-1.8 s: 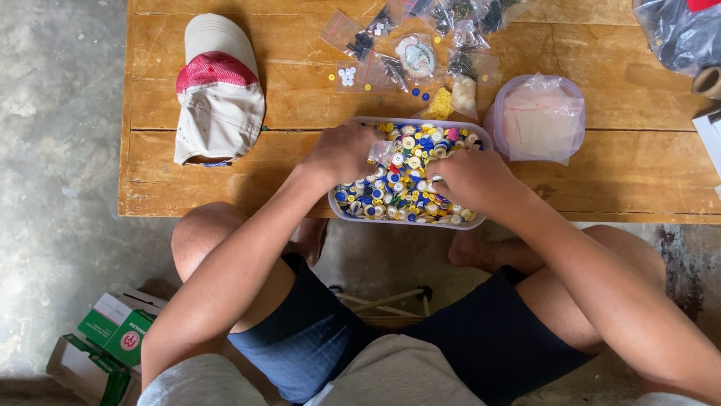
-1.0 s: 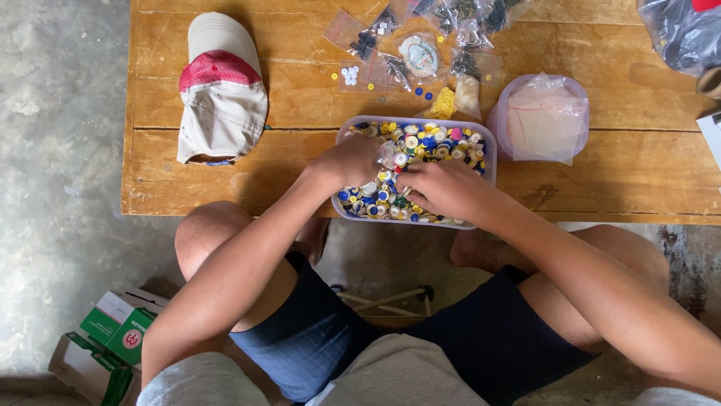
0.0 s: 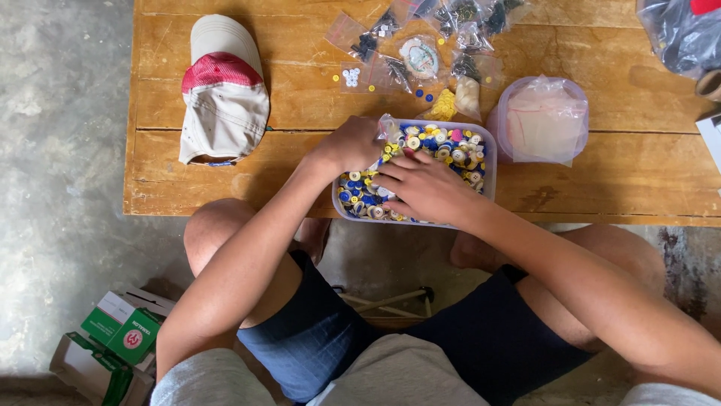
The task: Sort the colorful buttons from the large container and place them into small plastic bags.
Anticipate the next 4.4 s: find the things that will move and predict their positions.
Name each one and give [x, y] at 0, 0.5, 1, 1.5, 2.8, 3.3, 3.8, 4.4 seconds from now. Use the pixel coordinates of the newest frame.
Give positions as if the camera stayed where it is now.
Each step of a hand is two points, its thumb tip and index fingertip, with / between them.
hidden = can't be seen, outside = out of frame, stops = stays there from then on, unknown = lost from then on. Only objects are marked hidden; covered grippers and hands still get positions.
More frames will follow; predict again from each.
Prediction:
small plastic bag of white buttons: [388, 131] [386, 147] [400, 150] [408, 147] [434, 101] [424, 93] [427, 67] [443, 92]
left hand: [385, 145]/[379, 144] [390, 157]/[380, 152] [399, 156]/[399, 157] [407, 160]/[405, 161] [430, 100]/[434, 88] [420, 76]/[427, 85] [391, 68]/[388, 59] [425, 166]/[415, 150]
right hand: [384, 206]/[376, 181] [423, 201]/[424, 180] [431, 189]/[433, 178] [428, 180]/[420, 163] [451, 100]/[454, 101] [442, 88]/[440, 90] [438, 73]/[434, 72] [477, 81]/[480, 80]

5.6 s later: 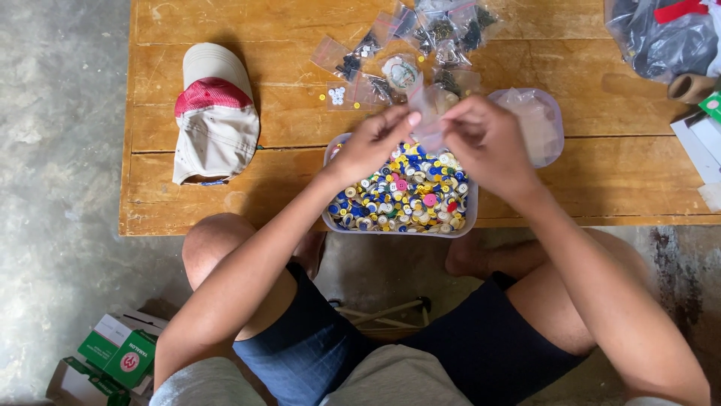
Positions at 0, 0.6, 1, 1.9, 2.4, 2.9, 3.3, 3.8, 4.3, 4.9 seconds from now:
small clear zip bag: [427, 116] [403, 127] [404, 144] [408, 136] [391, 119] [391, 151] [370, 140] [370, 164] [363, 149] [376, 144]
left hand: [417, 117]/[419, 117] [394, 111]/[404, 112] [402, 127]/[415, 118] [418, 116]/[430, 136] [407, 124]/[398, 107] [392, 165]/[394, 146] [376, 159]/[377, 133] [373, 174]/[375, 162] [370, 159]/[370, 144] [387, 143]/[386, 144]
right hand: [446, 131]/[439, 122] [417, 116]/[416, 96] [420, 133]/[414, 124] [425, 137]/[410, 122] [441, 156]/[442, 141] [415, 171]/[418, 154] [417, 158]/[407, 148] [406, 198]/[406, 169] [408, 163]/[410, 157] [414, 197]/[408, 191]

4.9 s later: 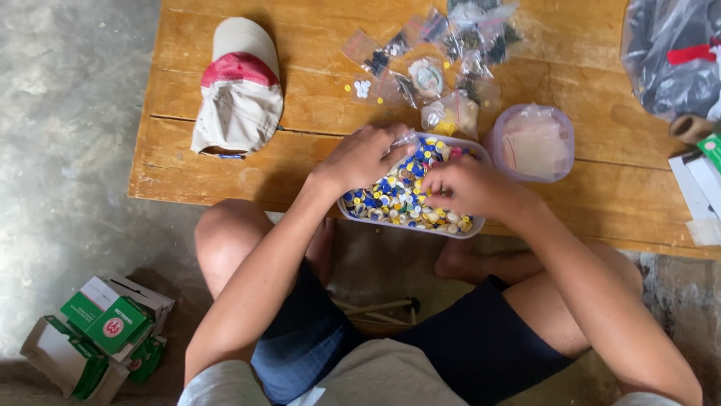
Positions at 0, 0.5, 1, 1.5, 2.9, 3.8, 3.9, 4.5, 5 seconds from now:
small clear zip bag: [399, 143] [380, 101] [415, 108] [403, 85] [395, 128] [401, 136] stops
left hand: [411, 144]/[408, 146] [393, 99]/[390, 103] [435, 105]/[425, 106] [413, 87]/[413, 111] [408, 125]/[406, 117] [417, 145]/[411, 118] [417, 145]/[412, 119] [417, 154]/[416, 120] [412, 149]/[411, 116]
right hand: [428, 200]/[423, 195] [415, 218]/[406, 199] [412, 199]/[409, 189] [402, 186]/[402, 179] [410, 179]/[410, 168] [415, 185]/[416, 177] [414, 184]/[418, 181] [438, 152]/[438, 142] [447, 150]/[445, 146]

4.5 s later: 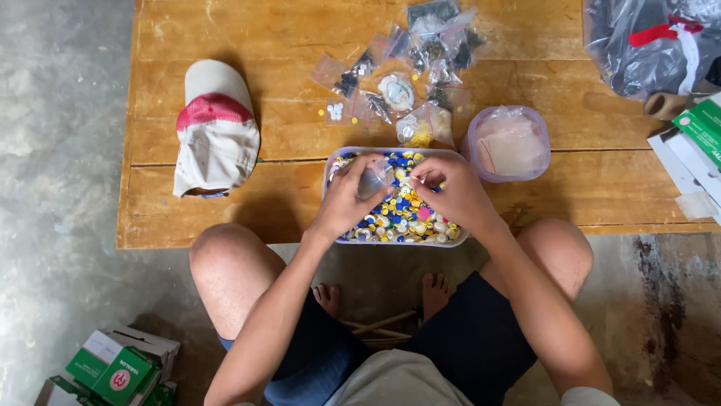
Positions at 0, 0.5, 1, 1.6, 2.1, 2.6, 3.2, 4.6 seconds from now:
small clear zip bag: [374, 178] [371, 174] [376, 176] [376, 177] [373, 176] [387, 187] [367, 171] [387, 177]
left hand: [390, 190]/[384, 157] [385, 186]/[379, 155] [392, 185]/[386, 161] [392, 187]/[385, 162] [389, 186]/[383, 160] [403, 197]/[403, 169] [353, 148]/[366, 155] [397, 190]/[396, 160]
right hand: [411, 186]/[410, 175] [420, 182]/[418, 178] [422, 189]/[413, 184] [420, 178]/[412, 175] [412, 190]/[407, 189] [408, 183]/[409, 173] [418, 197]/[416, 193] [420, 169]/[431, 151]

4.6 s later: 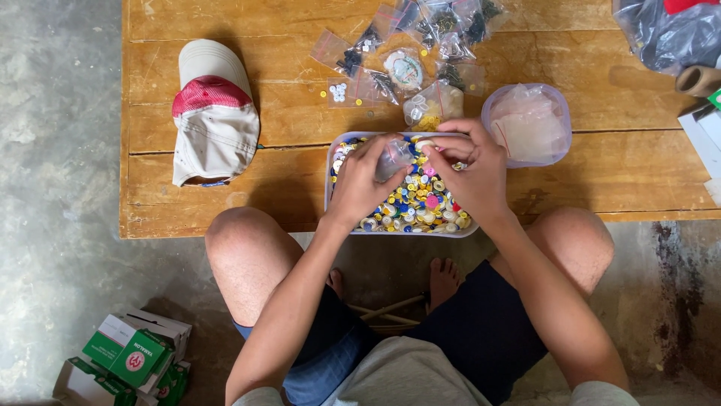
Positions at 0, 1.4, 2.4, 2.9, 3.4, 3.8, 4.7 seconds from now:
small clear zip bag: [392, 159] [389, 149] [383, 138] [386, 140] [388, 143] [391, 160] [383, 136]
left hand: [403, 173]/[402, 140] [410, 158]/[389, 112] [396, 147]/[376, 117] [399, 150]/[379, 118] [402, 153]/[384, 123] [407, 163]/[406, 139] [392, 140]/[390, 126]
right hand: [427, 150]/[440, 130] [414, 177]/[412, 173] [407, 205]/[402, 203] [413, 194]/[407, 191] [413, 213]/[412, 216] [427, 160]/[429, 152] [422, 161]/[422, 153]

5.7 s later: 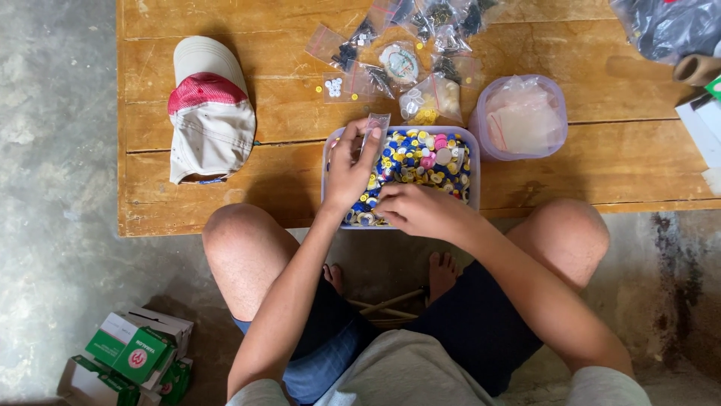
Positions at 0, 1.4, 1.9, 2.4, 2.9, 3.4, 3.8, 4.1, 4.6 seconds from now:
small clear zip bag: [375, 133] [373, 136] [379, 140] [380, 139] [387, 145] [399, 166] [402, 169] [407, 168] [410, 168]
small white button: hidden [376, 215] [392, 187] [380, 213] [397, 187] [417, 160] [420, 155] [425, 157] [429, 155]
left hand: [375, 128]/[378, 120] [375, 132]/[381, 124] [374, 133]/[388, 130] [378, 132]/[391, 125] [400, 145]/[401, 126] [418, 175]/[416, 148] [419, 176]/[421, 152] stops
right hand: [385, 215]/[381, 215] [374, 225]/[364, 220] [388, 196]/[378, 187] [372, 219]/[365, 216] [404, 193]/[398, 185] [428, 159]/[422, 152] [429, 159]/[420, 156] [427, 164]/[423, 148] [430, 163]/[421, 146]

